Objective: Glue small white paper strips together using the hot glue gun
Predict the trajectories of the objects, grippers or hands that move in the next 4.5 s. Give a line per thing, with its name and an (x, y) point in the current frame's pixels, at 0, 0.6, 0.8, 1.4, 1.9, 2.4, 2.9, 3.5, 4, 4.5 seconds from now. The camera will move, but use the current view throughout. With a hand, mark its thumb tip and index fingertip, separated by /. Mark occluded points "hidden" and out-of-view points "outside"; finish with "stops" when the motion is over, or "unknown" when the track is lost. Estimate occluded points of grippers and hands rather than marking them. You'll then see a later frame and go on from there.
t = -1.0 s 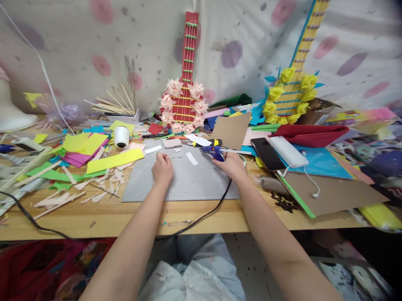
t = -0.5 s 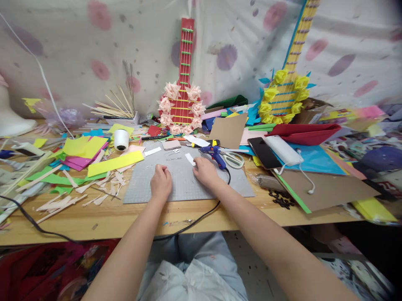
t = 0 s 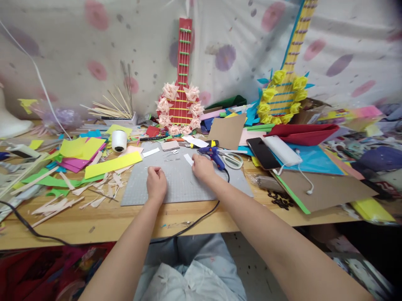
small white paper strip: (188, 159) (183, 164) (184, 165) (184, 165) (184, 164) (182, 166) (182, 167) (182, 166) (185, 170) (185, 170)
left hand: (160, 171)/(160, 170) (155, 167)/(154, 166) (153, 165)/(152, 165) (166, 156)/(166, 156) unknown
right hand: (196, 164)/(192, 161) (187, 166)/(179, 161) (188, 167)/(182, 160) (194, 168)/(189, 161) (183, 165)/(184, 158) (181, 168)/(181, 159) (180, 168)/(181, 159) (180, 168)/(181, 159) (181, 155)/(182, 157) (181, 159)/(181, 158)

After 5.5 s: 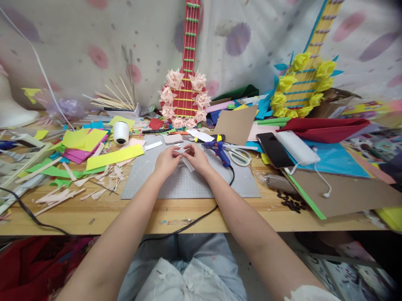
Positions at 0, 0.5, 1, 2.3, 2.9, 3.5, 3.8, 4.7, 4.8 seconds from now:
small white paper strip: (187, 162) (187, 162) (187, 162) (186, 156) (186, 154) (184, 151) (186, 151) stops
left hand: (181, 156)/(180, 149) (182, 155)/(181, 146) (181, 156)/(180, 146) (185, 155)/(173, 149) (184, 151)/(172, 148) (179, 151)/(170, 152) stops
right hand: (183, 154)/(183, 150) (185, 153)/(187, 147) (184, 155)/(188, 148) (188, 154)/(191, 148) (189, 150)/(195, 143) (181, 157)/(183, 158) (181, 160)/(185, 152) (188, 149)/(195, 143) (187, 149)/(195, 143)

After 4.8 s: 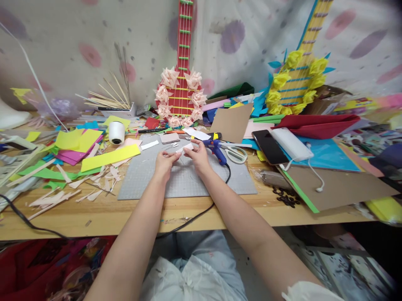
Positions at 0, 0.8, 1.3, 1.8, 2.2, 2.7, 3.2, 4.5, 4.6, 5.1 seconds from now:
right hand: (183, 148)/(191, 141) (177, 157)/(185, 142) (177, 156)/(186, 142) (180, 152)/(189, 142) (184, 148)/(192, 140) (183, 149)/(191, 141) (178, 156)/(185, 145) (183, 150)/(189, 143) (183, 150)/(189, 143) (179, 156)/(185, 146)

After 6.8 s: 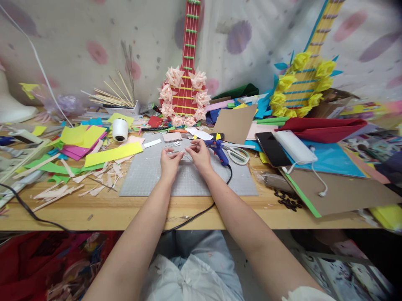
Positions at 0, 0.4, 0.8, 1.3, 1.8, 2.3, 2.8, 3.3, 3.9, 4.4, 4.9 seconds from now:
blue hot glue gun: (217, 147) (217, 147) (217, 147) (217, 147) (217, 147) (217, 147) (217, 147) (217, 147) (215, 147) (200, 152) (194, 154)
small white paper strip: (185, 152) (185, 152) (184, 152) (184, 152) (182, 152) (181, 151) (181, 151) (181, 153) (173, 150) (172, 153) (172, 153)
left hand: (185, 152)/(173, 150) (186, 152)/(172, 151) (186, 152)/(171, 152) (186, 153)/(174, 148) (180, 151)/(167, 151) (179, 149)/(168, 149) (180, 150)/(169, 149) (179, 150)/(166, 150) (173, 148)/(160, 147) (172, 151)/(159, 150) (172, 152)/(160, 150)
right hand: (186, 148)/(191, 143) (185, 150)/(191, 144) (184, 150)/(190, 144) (184, 150)/(190, 145) (184, 152)/(190, 144) (181, 154)/(188, 147) (180, 154)/(187, 148) (182, 153)/(188, 146) (216, 155)/(222, 157) (196, 156)/(197, 159) (190, 160)/(191, 160)

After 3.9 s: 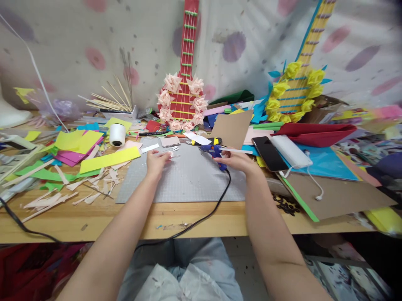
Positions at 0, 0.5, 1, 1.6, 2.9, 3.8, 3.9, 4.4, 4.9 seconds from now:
blue hot glue gun: (214, 152) (198, 157) (193, 160) (193, 158) (193, 157) (191, 158) (191, 158) (208, 150) (208, 151)
right hand: (214, 160)/(220, 161) (194, 161)/(196, 165) (188, 166)/(189, 165) (188, 163)/(189, 161) (188, 163)/(189, 161) (187, 163)/(188, 161) (186, 164)/(188, 163) (201, 154)/(203, 159) (208, 159)/(217, 159)

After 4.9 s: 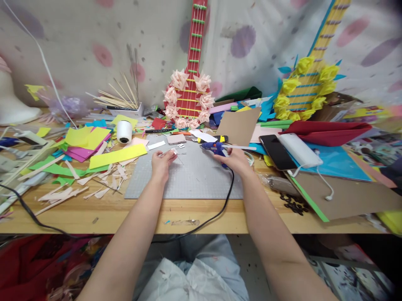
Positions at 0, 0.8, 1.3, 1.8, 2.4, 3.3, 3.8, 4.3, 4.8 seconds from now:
left hand: (173, 150)/(160, 152) (176, 151)/(163, 153) (176, 152)/(165, 152) (176, 152)/(166, 152) (171, 150)/(170, 151) (158, 145)/(168, 150) (160, 145)/(170, 150) (162, 145)/(168, 149) (170, 146)/(176, 152)
right hand: (215, 156)/(224, 156) (180, 158)/(182, 162) (179, 159)/(182, 162) (178, 160)/(181, 162) (181, 158)/(183, 162) stops

